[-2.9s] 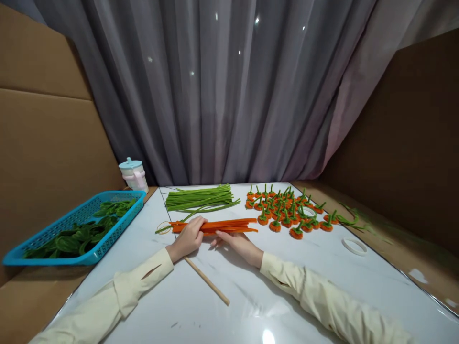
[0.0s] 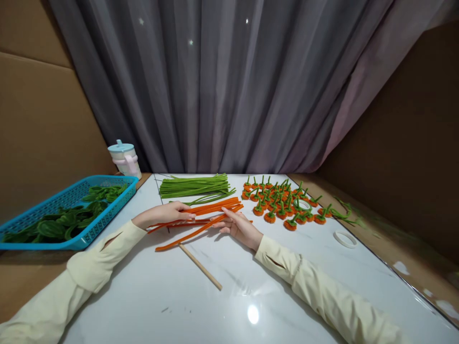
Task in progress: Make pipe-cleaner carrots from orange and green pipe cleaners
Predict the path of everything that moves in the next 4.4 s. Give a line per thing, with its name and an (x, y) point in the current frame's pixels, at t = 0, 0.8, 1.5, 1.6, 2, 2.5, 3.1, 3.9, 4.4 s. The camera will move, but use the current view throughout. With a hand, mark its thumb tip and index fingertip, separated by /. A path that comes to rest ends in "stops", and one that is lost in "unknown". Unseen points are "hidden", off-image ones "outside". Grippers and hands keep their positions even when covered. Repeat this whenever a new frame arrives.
bundle of orange pipe cleaners: (199, 214) (199, 216) (198, 217) (199, 218) (199, 221) (198, 223) (201, 225) stops
left hand: (196, 218)/(189, 222) (200, 209)/(192, 217) (196, 207)/(189, 211) (199, 214)/(193, 216) (199, 205)/(194, 210) (203, 215)/(197, 210) (210, 217)/(202, 222) (211, 216)/(201, 225) (209, 219)/(201, 228)

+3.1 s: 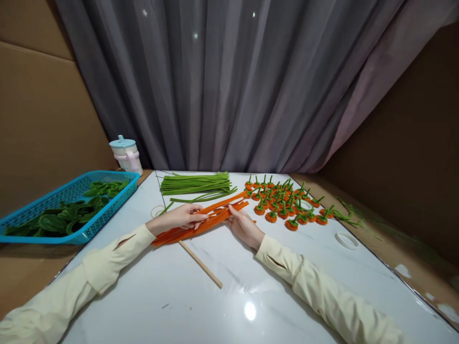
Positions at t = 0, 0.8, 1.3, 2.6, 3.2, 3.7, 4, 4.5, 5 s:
bundle of orange pipe cleaners: (202, 223) (203, 223) (204, 225) (201, 228) (201, 228) (203, 231) (207, 235) stops
wooden stick: (200, 264) (201, 263) (201, 263) (204, 264) (204, 264) (204, 264) (211, 266) stops
left hand: (212, 215)/(203, 220) (213, 214)/(202, 222) (211, 217)/(202, 225) (209, 211)/(200, 219) (208, 213)/(203, 219) (205, 204)/(196, 212) (211, 214)/(200, 224) (211, 211)/(205, 220) (207, 207)/(203, 211)

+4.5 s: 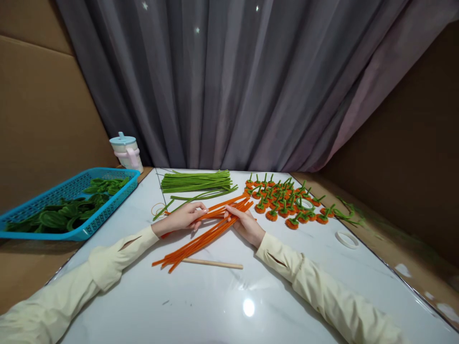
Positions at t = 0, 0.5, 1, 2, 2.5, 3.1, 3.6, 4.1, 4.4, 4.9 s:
bundle of orange pipe cleaners: (207, 233) (207, 234) (206, 231) (204, 210) (201, 210) stops
orange pipe cleaner: hidden hidden hidden hidden hidden (272, 232) (243, 310) (245, 256) (208, 199) (165, 280)
orange pipe cleaner: hidden hidden hidden hidden hidden (277, 229) (246, 308) (249, 253) (229, 212) (266, 289)
left hand: (211, 209)/(205, 218) (208, 205)/(204, 209) (204, 204)/(203, 208) (200, 214)/(210, 203) (201, 213)/(212, 205) (216, 237)/(240, 230) (221, 276)/(243, 265) (217, 216)/(228, 214) (202, 144)/(213, 157) (219, 252)/(215, 260)
right hand: (227, 207)/(228, 213) (228, 206)/(228, 209) (229, 207)/(228, 208) (230, 209)/(230, 207) (231, 210)/(236, 206) (271, 236)/(261, 236) (264, 313)/(259, 322) (218, 213)/(219, 219) (215, 175)/(215, 181) (230, 265)/(222, 257)

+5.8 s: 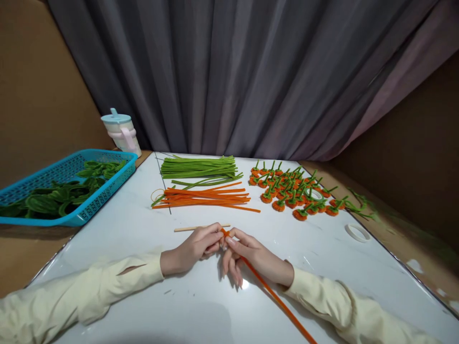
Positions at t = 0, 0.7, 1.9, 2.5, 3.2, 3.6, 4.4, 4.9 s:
orange pipe cleaner: (220, 232) (224, 232) (227, 237) (226, 217) stops
orange pipe cleaner: (269, 290) (262, 292) (281, 295) (272, 283) (280, 282) stops
left hand: (225, 232)/(215, 244) (224, 232)/(218, 245) (224, 237)/(219, 249) (224, 217)/(220, 226) stops
right hand: (228, 237)/(225, 247) (228, 235)/(225, 244) (230, 239)/(228, 247) (229, 218)/(229, 226) (228, 217)/(229, 224) (229, 218)/(230, 225) stops

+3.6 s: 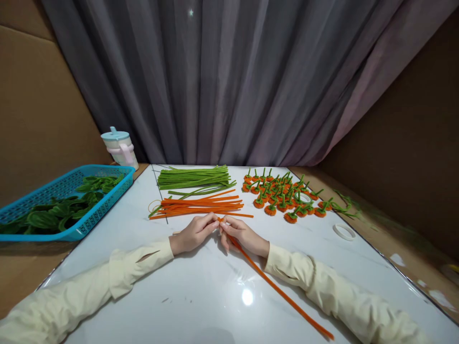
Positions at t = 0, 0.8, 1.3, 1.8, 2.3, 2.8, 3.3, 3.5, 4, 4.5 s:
right hand: (222, 223)/(224, 230) (221, 225)/(221, 230) (223, 226)/(223, 229) (223, 231)/(215, 223) (223, 223)/(217, 222) stops

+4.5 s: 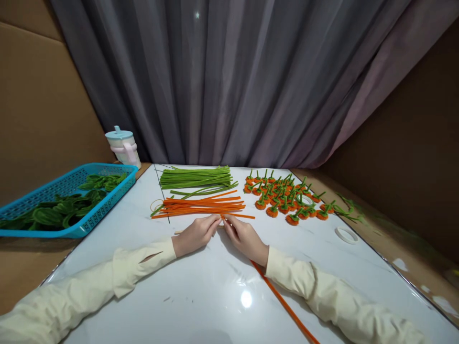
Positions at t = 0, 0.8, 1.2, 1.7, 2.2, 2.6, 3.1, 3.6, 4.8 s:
orange pipe cleaner: hidden hidden hidden hidden (165, 225) (168, 228) (172, 223) (168, 227) (176, 212)
orange pipe cleaner: (271, 286) (270, 286) (272, 287) (271, 287) (271, 287) (269, 286) (271, 284) (275, 286) (292, 298)
left hand: (219, 222)/(221, 228) (219, 224)/(221, 224) (217, 228)/(219, 228) (211, 230)/(218, 231) (208, 229)/(216, 232) (211, 232)/(214, 236) (216, 230)/(218, 233) (214, 228)/(212, 232) (213, 234)/(216, 239)
right hand: (226, 224)/(221, 220) (226, 224)/(223, 224) (227, 226)/(224, 230) (226, 225)/(221, 211) (225, 227)/(220, 217) (230, 227)/(222, 218) (231, 227)/(225, 214) (224, 231)/(216, 222) (224, 237)/(216, 218)

